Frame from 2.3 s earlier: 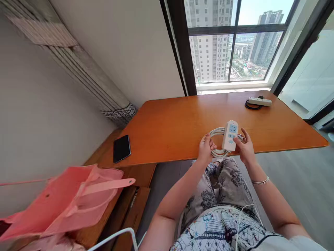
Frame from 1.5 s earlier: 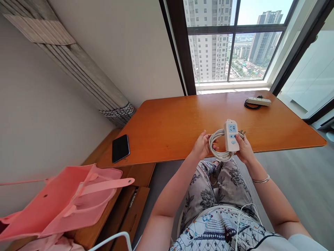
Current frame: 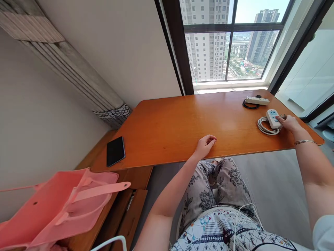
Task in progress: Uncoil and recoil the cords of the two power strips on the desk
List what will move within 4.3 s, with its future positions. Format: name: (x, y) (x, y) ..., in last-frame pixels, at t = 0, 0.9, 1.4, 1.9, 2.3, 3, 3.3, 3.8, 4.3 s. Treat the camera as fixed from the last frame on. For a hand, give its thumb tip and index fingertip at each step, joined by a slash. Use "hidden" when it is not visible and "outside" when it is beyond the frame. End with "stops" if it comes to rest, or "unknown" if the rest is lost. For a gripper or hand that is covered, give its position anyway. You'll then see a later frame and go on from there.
left hand: (216, 141)/(216, 141) (216, 141)/(215, 140) (215, 139)/(214, 136) (197, 125)/(198, 127) (195, 125)/(195, 123) (177, 119)/(193, 115) (178, 118)/(194, 118) (192, 122)/(192, 122) (193, 124)/(192, 123)
right hand: (275, 117)/(281, 118) (220, 125)/(221, 127) (220, 118)/(220, 123) (225, 112)/(218, 119) (236, 107)/(219, 112) (235, 107)/(222, 117) (225, 113)/(228, 123) (222, 119)/(221, 114) (223, 115)/(223, 116)

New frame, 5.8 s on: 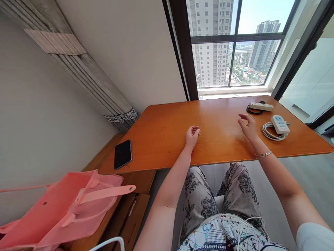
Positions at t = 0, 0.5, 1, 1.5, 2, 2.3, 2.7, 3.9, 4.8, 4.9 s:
white power strip with blue sockets and white cord: (280, 125) (278, 123) (258, 121) (234, 118) (230, 116) (246, 110) (276, 111) (276, 119) stops
left hand: (199, 129)/(199, 128) (200, 130)/(200, 129) (202, 132)/(203, 131) (204, 132)/(205, 131) (208, 133)/(205, 133) (195, 125)/(193, 128) (188, 125)/(189, 126) (207, 130)/(209, 129) (206, 121)/(208, 120) (205, 122)/(209, 121)
right hand: (239, 119)/(239, 115) (271, 126)/(281, 122) unknown

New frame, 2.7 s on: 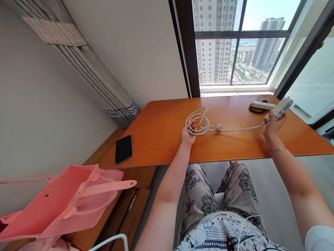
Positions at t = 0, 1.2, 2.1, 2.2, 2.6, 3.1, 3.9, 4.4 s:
white power strip with blue sockets and white cord: (280, 109) (279, 118) (277, 118) (277, 117) (277, 118) (273, 117) (280, 118) (286, 120)
left hand: (189, 122)/(191, 123) (209, 128)/(210, 126) (208, 118)/(210, 118) (207, 120)/(210, 119) (208, 123)/(211, 124) (221, 127)/(215, 126) (198, 115)/(194, 118) (157, 113)/(157, 114)
right hand: (270, 112)/(280, 109) (271, 119)/(278, 118) (268, 119)/(276, 118) (268, 119)/(276, 118) (268, 119)/(275, 119) (265, 120)/(273, 118) (270, 119)/(278, 118) (278, 118)/(284, 120)

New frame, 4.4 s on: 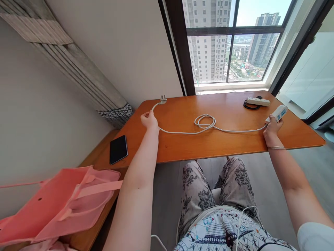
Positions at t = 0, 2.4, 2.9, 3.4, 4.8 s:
white power strip with blue sockets and white cord: (278, 114) (294, 119) (292, 118) (286, 117) (285, 118)
cream power strip with black cord: (258, 101) (258, 101) (258, 101) (258, 101) (255, 107)
left hand: (151, 111)/(151, 113) (147, 113)/(147, 107) (170, 126)/(167, 128) (167, 126)/(163, 124) (196, 128)/(197, 125)
right hand: (272, 113)/(277, 115) (288, 120)/(298, 119) (284, 120)/(295, 115) (278, 117)/(290, 114) (242, 111)/(244, 112)

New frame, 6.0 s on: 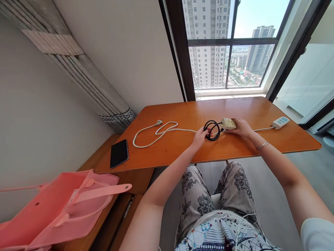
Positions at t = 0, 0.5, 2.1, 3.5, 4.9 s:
cream power strip with black cord: (230, 124) (235, 128) (230, 139) stops
left hand: (208, 130)/(210, 130) (186, 125)/(186, 119) (192, 133)/(199, 129) (191, 133)/(192, 132) (191, 138)/(199, 133)
right hand: (227, 130)/(229, 120) (235, 131)/(237, 121) (230, 142)/(230, 132) stops

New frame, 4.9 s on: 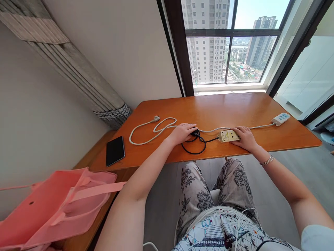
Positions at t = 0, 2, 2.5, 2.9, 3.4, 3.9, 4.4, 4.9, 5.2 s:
white power strip with blue sockets and white cord: (281, 119) (281, 119) (281, 119) (281, 119) (283, 119) (266, 121) (249, 122) (247, 123) (247, 124)
cream power strip with black cord: (230, 135) (289, 124) (293, 124) (293, 124) (293, 126) (275, 127) (258, 129) (256, 130) (255, 130)
right hand: (230, 140)/(230, 128) (292, 123)/(287, 122) (277, 121)/(272, 118) (222, 130)/(219, 121) (213, 132)/(215, 131) (233, 60)/(239, 76) outside/(253, 3) outside/(267, 23) outside/(272, 24)

